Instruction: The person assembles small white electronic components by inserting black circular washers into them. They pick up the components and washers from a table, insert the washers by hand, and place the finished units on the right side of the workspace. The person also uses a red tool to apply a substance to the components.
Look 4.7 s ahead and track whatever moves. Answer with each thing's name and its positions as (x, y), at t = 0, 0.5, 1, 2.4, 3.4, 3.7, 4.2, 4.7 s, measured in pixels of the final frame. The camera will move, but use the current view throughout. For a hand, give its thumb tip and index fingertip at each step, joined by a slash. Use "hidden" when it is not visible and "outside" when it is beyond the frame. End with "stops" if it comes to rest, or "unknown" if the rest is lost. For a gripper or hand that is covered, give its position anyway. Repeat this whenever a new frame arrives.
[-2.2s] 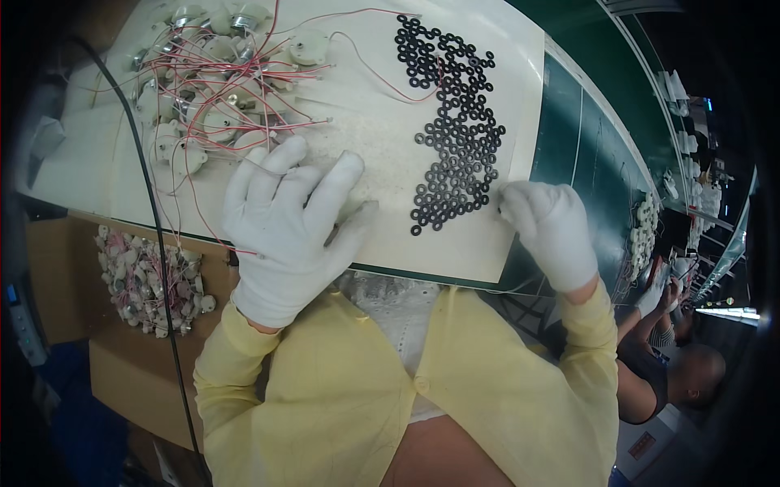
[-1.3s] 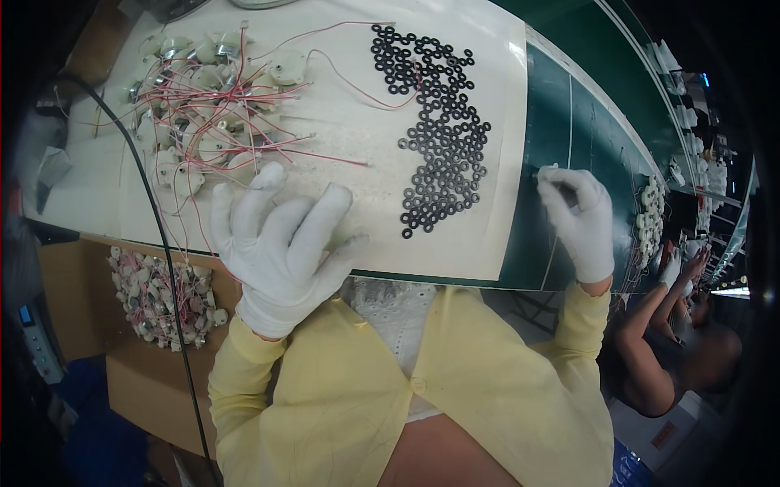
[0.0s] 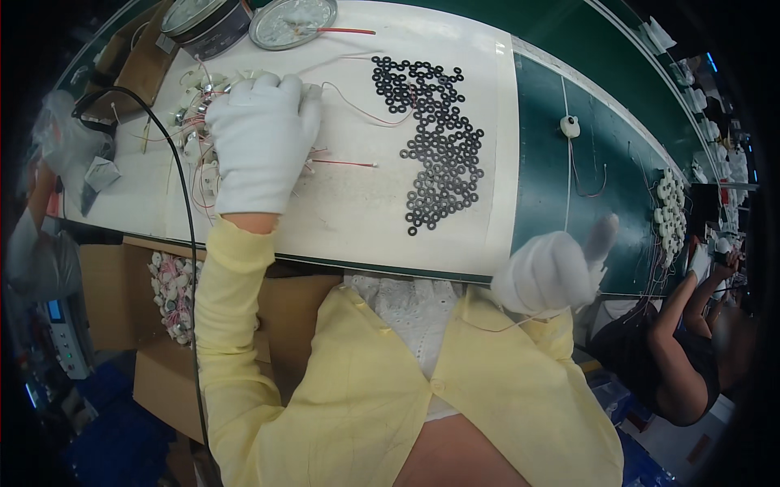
white wired motor component: hidden (517, 201) (528, 207) (490, 196) (486, 210) (523, 203) (513, 185) (533, 186)
left hand: (305, 90)/(290, 89) (354, 91)/(351, 79) (356, 93)/(340, 67) (343, 244)/(332, 238) (342, 243)/(330, 239) (338, 243)/(331, 238) (329, 239)/(329, 235) (328, 240)/(328, 236)
right hand: (620, 222)/(576, 307) (514, 209)/(522, 193) (533, 209)/(527, 188) (499, 205)/(494, 184) (495, 220)/(493, 203) (532, 183)/(532, 171) (531, 189)/(531, 176) (543, 190)/(547, 171)

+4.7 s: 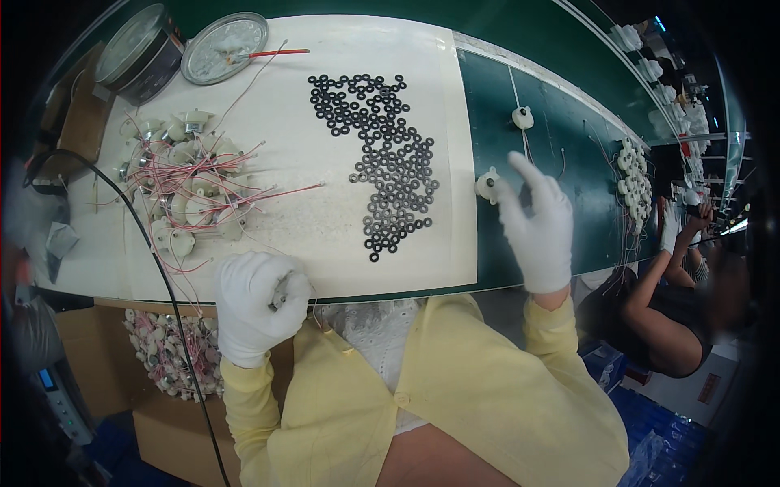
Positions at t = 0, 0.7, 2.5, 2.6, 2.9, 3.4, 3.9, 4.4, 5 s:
white wired motor component: (490, 186) (532, 135) stops
white wired motor component: (283, 292) hidden (442, 227) (443, 227) (452, 234) (492, 203) (520, 160) (521, 146) (521, 146)
white wired motor component: hidden hidden hidden hidden hidden (282, 242) (311, 257) (349, 276) (343, 331)
left hand: (292, 278)/(291, 276) (450, 293)/(443, 258) (289, 221)/(284, 189) (289, 223)/(283, 189) (292, 229)/(282, 189) (298, 230)/(281, 216) (287, 231)/(283, 205) (320, 266)/(304, 219) (319, 301)/(321, 223)
right hand: (501, 188)/(503, 168) (472, 230)/(377, 251) (453, 234)/(444, 216) (455, 234)/(446, 217) (461, 242)/(455, 226) (510, 184)/(507, 171) (511, 185)/(506, 170) (387, 287)/(369, 271) (343, 340)/(324, 319)

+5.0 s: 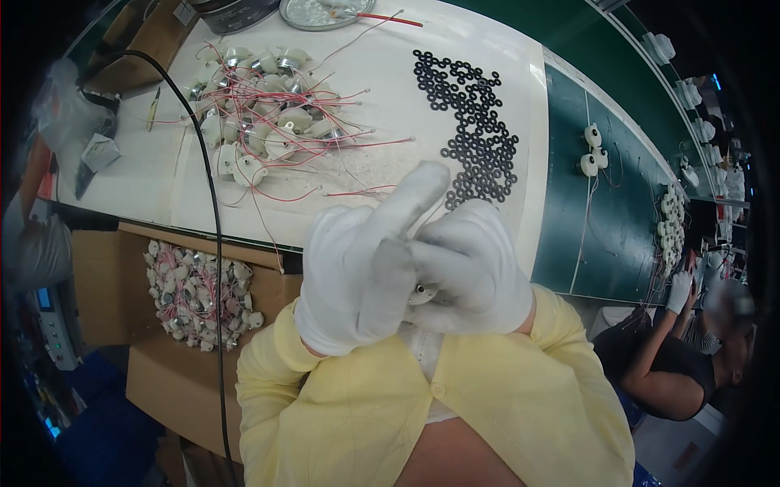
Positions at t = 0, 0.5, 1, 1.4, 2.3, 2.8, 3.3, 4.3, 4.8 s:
white wired motor component: (420, 292) (494, 243) (528, 218) (530, 214) (507, 216) (509, 233) (533, 224) (601, 177) (601, 177)
white wired motor component: hidden hidden hidden hidden (382, 157) (382, 159) (381, 159) (376, 171) (464, 206)
left hand: (416, 252)/(426, 179) (311, 123)/(298, 110) (351, 133)/(339, 130) (347, 140)/(340, 129) (381, 155)/(376, 137) (381, 157)/(376, 139) (380, 157)/(379, 138) (379, 162)/(381, 121) (462, 265)/(501, 194)
right hand: (405, 306)/(400, 278) (531, 321)/(532, 301) (528, 221)/(551, 227) (524, 215)/(536, 195) (509, 225)/(509, 198) (511, 246)/(514, 226) (539, 216)/(537, 200) (604, 207)/(602, 192) (452, 301)/(490, 268)

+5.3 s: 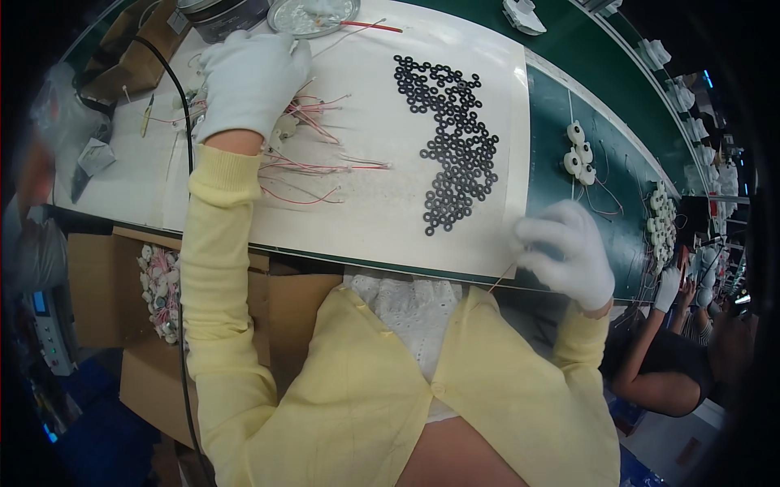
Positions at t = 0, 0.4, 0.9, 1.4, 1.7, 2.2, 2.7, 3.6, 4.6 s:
white wired motor component: (517, 237) (517, 216) (514, 201) (507, 210) (501, 218) (484, 222) (494, 237) (521, 219) (572, 186)
white wired motor component: hidden hidden (384, 156) (374, 197) (372, 203) (371, 200) (372, 201) (367, 199) (520, 293)
left hand: (296, 51)/(284, 49) (338, 78)/(322, 79) (375, 148)/(373, 134) (363, 189)/(373, 160) (363, 197)/(366, 173) (365, 196)/(367, 174) (366, 197)/(366, 176) (361, 197)/(366, 172) (390, 237)/(403, 208)
right hand: (527, 262)/(522, 233) (518, 228)/(521, 195) (517, 200)/(506, 182) (509, 220)/(506, 196) (502, 228)/(500, 202) (488, 233)/(487, 208) (504, 245)/(498, 229) (511, 224)/(528, 221) (536, 361)/(516, 276)

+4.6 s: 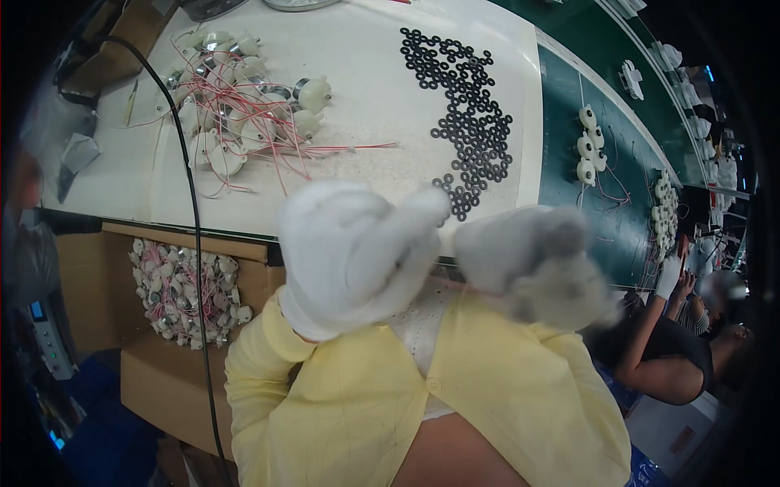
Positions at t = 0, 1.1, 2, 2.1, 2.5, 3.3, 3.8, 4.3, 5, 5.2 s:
white wired motor component: (555, 296) (496, 226) (475, 223) (475, 224) (488, 231) (541, 221) (586, 203) (600, 183) stops
white wired motor component: hidden hidden hidden hidden hidden (385, 161) (379, 161) (449, 188) (590, 261) (701, 307)
left hand: (404, 226)/(422, 196) (382, 151)/(378, 134) (380, 151)/(378, 130) (380, 152)/(378, 130) (380, 153)/(378, 131) (377, 154)/(380, 132) (372, 157)/(378, 130) (362, 159)/(374, 127) (400, 216)/(418, 180) (331, 146)/(338, 119)
right hand: (562, 363)/(557, 282) (503, 237)/(494, 212) (479, 233)/(479, 212) (479, 233)/(478, 214) (492, 246)/(492, 226) (559, 222)/(559, 202) (580, 212)/(581, 201) (605, 214)/(603, 194) (596, 268)/(572, 146) (681, 330)/(718, 244)

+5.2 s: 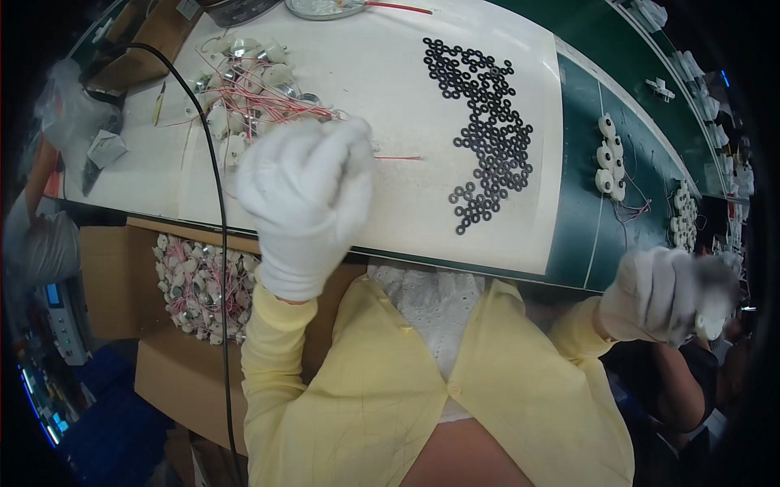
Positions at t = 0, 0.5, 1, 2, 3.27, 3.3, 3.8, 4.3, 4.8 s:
white wired motor component: (712, 310) (533, 234) (533, 231) (509, 220) (499, 224) (498, 225) (497, 230) (513, 224) (541, 228)
left hand: (355, 151)/(362, 126) (368, 147)/(379, 117) (350, 164)/(376, 135) (338, 161)/(359, 111) (349, 157)/(364, 111) (347, 158)/(364, 112) (345, 159)/(361, 113) (345, 157)/(363, 114) (335, 157)/(357, 112)
right hand: (693, 336)/(727, 244) (531, 237)/(534, 221) (541, 222)/(525, 209) (512, 232)/(512, 202) (499, 227)/(503, 210) (498, 227)/(503, 212) (497, 239)/(509, 227) (513, 222)/(516, 212) (578, 218)/(586, 201)

